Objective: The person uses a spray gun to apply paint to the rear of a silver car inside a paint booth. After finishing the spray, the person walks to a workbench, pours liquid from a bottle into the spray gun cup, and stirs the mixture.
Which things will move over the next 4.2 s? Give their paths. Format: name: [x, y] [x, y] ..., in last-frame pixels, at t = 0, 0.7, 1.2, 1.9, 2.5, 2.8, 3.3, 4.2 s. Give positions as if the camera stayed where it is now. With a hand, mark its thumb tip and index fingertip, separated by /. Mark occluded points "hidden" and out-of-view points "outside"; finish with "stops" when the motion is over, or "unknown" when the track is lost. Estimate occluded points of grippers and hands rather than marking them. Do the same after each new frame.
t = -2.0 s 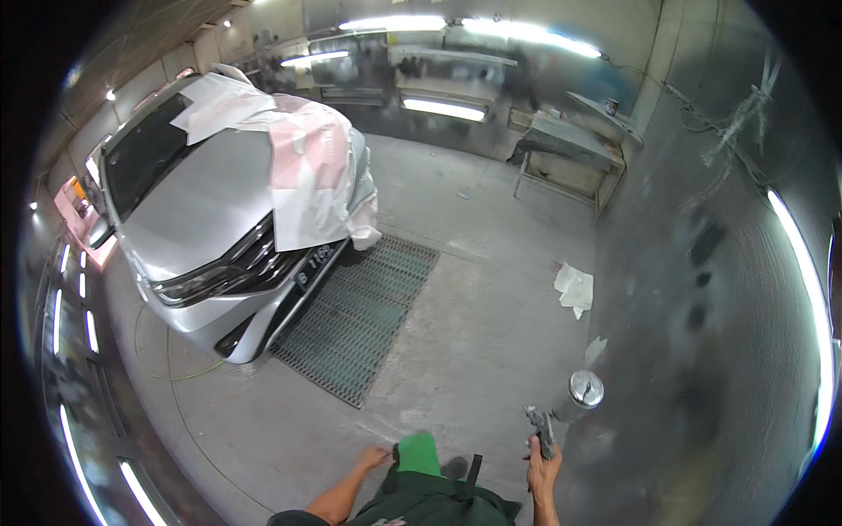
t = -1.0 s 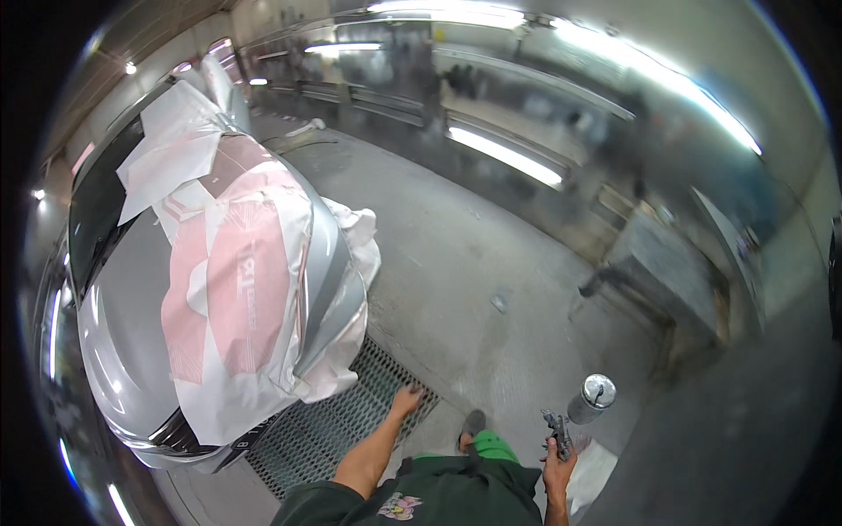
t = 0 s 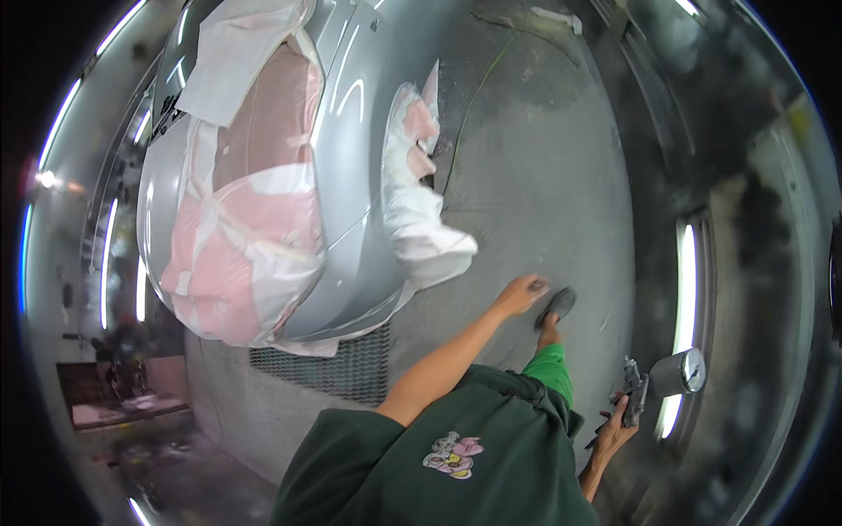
metal spray gun with cup: [651, 384] [663, 74] [619, 15] [599, 6] outside outside outside outside
green air hose: [467, 112] [467, 112] [467, 112] [467, 112] [508, 44] [513, 32] outside outside
left hand: [546, 288]/[545, 284] [513, 206]/[513, 211] [531, 53]/[530, 58] [566, 56]/[568, 57] [575, 83]/[575, 84] [579, 57]/[580, 55] outside outside
right hand: [626, 396]/[626, 390] [656, 83]/[654, 86] [616, 19]/[618, 21] [587, 10]/[587, 10] [584, 38]/[586, 39] [583, 24]/[585, 24] outside outside

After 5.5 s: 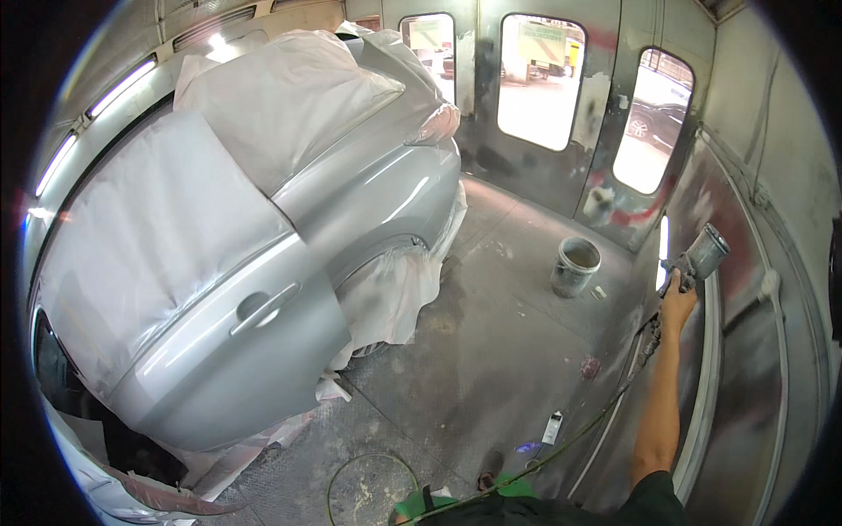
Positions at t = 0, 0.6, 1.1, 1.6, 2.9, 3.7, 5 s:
metal spray gun with cup: [692, 263] [657, 180] [645, 145] [601, 127] [510, 53] [431, 29] [439, 30]
green air hose: [526, 473] [551, 331] [492, 341] [533, 277] [540, 169] [493, 157] [491, 157]
left hand: outside [420, 464]/[418, 469] [466, 400]/[462, 410] [513, 365]/[509, 374] [511, 355]/[505, 361] [510, 359]/[503, 361] [512, 363]/[505, 364]
right hand: [676, 269]/[677, 278] [645, 183]/[645, 192] [632, 146]/[633, 160] [591, 130]/[596, 139] [508, 61]/[507, 68] [430, 35]/[429, 42] [431, 37]/[431, 43]

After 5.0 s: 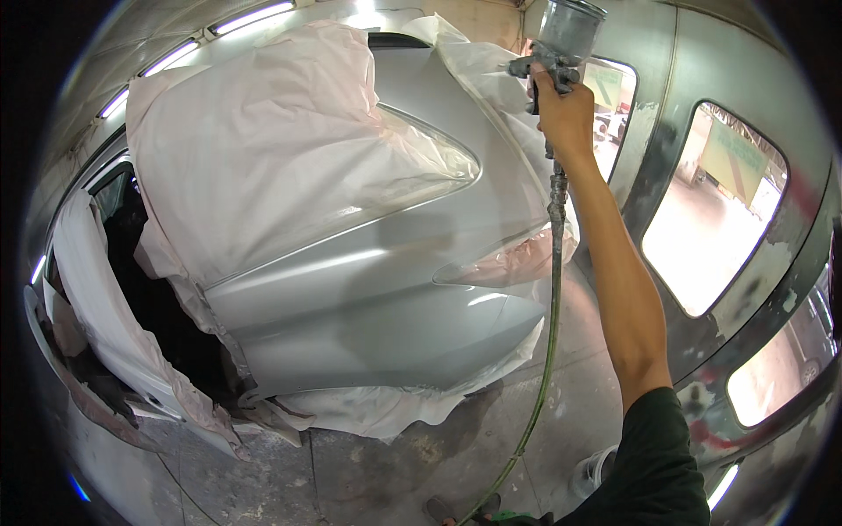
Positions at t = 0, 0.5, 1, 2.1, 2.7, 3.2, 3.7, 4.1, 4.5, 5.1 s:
metal spray gun with cup: [558, 55] [591, 91] [586, 91] [562, 75] [552, 89] hidden hidden hidden hidden hidden
green air hose: [539, 401] [555, 414] [589, 396] [593, 364] outside hidden hidden hidden hidden hidden
right hand: [533, 67]/[535, 83] [569, 102]/[568, 122] [574, 98]/[565, 111] [550, 86]/[543, 95] [556, 128]/[552, 119] [105, 490]/[112, 457] unknown

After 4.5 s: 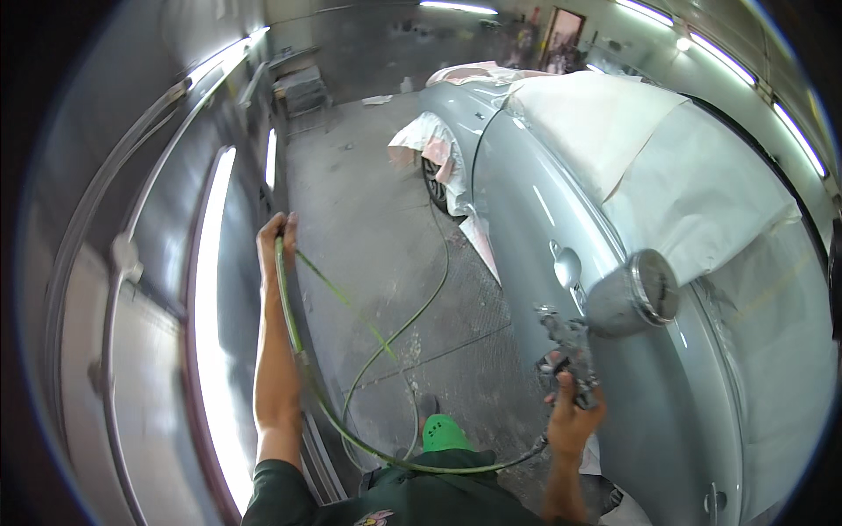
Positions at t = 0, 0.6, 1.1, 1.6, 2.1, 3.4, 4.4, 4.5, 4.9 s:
metal spray gun with cup: [589, 329] [419, 120] [373, 78] [367, 58] [364, 50] [398, 33] [465, 28] [470, 30] [485, 38]
green air hose: [375, 454] [312, 188] [298, 119] [297, 99] [322, 85] [366, 56] [423, 53] [428, 53] [449, 53]
left hand: [293, 215]/[283, 237] [280, 103]/[272, 116] [290, 76]/[284, 84] [295, 85]/[292, 84] [316, 80]/[318, 79] [358, 73]/[357, 74] [408, 65]/[408, 66] [415, 63]/[416, 63] [456, 54]/[458, 55]
right hand: [562, 370]/[568, 353] [407, 145]/[418, 132] [360, 91]/[370, 84] [355, 67]/[362, 64] [354, 54]/[358, 56] [390, 33]/[396, 35] [460, 28]/[462, 30] [465, 30]/[466, 32] [480, 38]/[482, 40]

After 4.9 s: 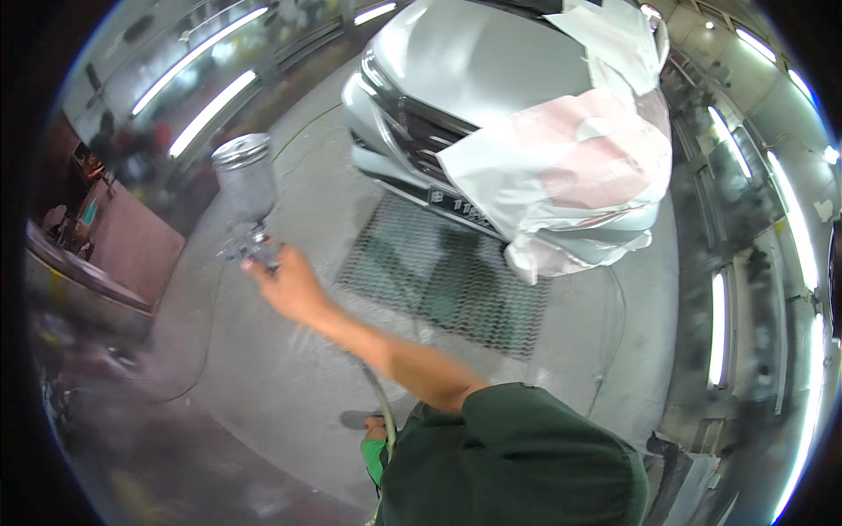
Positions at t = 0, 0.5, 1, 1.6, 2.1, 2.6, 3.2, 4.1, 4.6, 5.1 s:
metal spray gun with cup: [247, 217] [154, 203] [118, 179] [93, 170] [84, 170] [84, 197] [86, 201] [81, 214] [76, 224] [73, 229]
green air hose: [389, 427] [258, 384] [143, 345] [119, 268] [90, 217] [99, 210] [96, 217] [95, 212] [92, 219] [90, 223]
left hand: [262, 458]/[254, 454] [147, 360]/[144, 355] [132, 404]/[135, 405] [122, 321]/[122, 324] [87, 204]/[89, 203] [88, 214]/[90, 207] [92, 217]/[93, 211] [80, 245]/[81, 237] [77, 250]/[77, 247] [77, 252]/[77, 254]
right hand: [251, 261]/[251, 251] [153, 235]/[159, 229] [121, 188]/[125, 189] [94, 178]/[97, 179] [84, 178]/[88, 181] [85, 204]/[86, 201] [86, 208]/[87, 204] [82, 217]/[84, 218] [77, 227]/[80, 228] [74, 232]/[76, 233]

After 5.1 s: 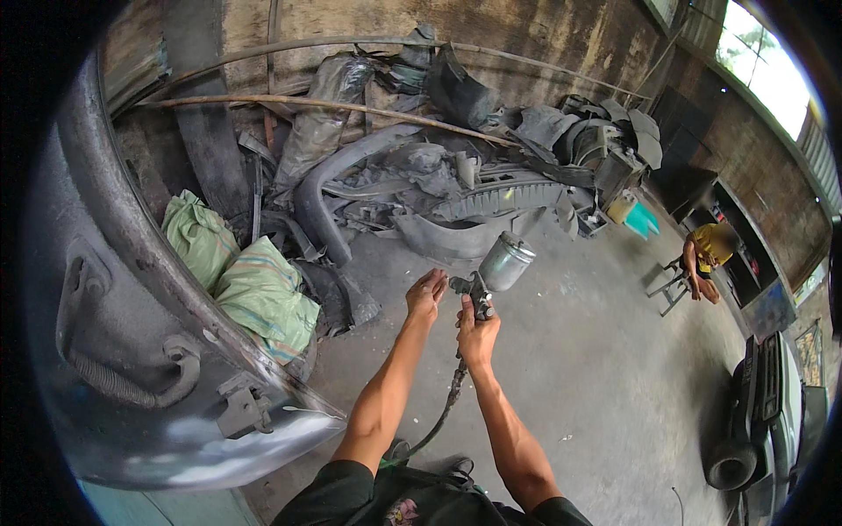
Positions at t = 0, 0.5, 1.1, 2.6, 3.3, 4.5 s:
green air hose: [421, 444] [421, 444] [415, 440] [420, 436] [411, 435] [404, 436]
left hand: [433, 271]/[437, 269] [417, 260]/[426, 264] [432, 264]/[432, 258] [458, 274]/[447, 263] [452, 277]/[429, 263] [438, 288]/[440, 254]

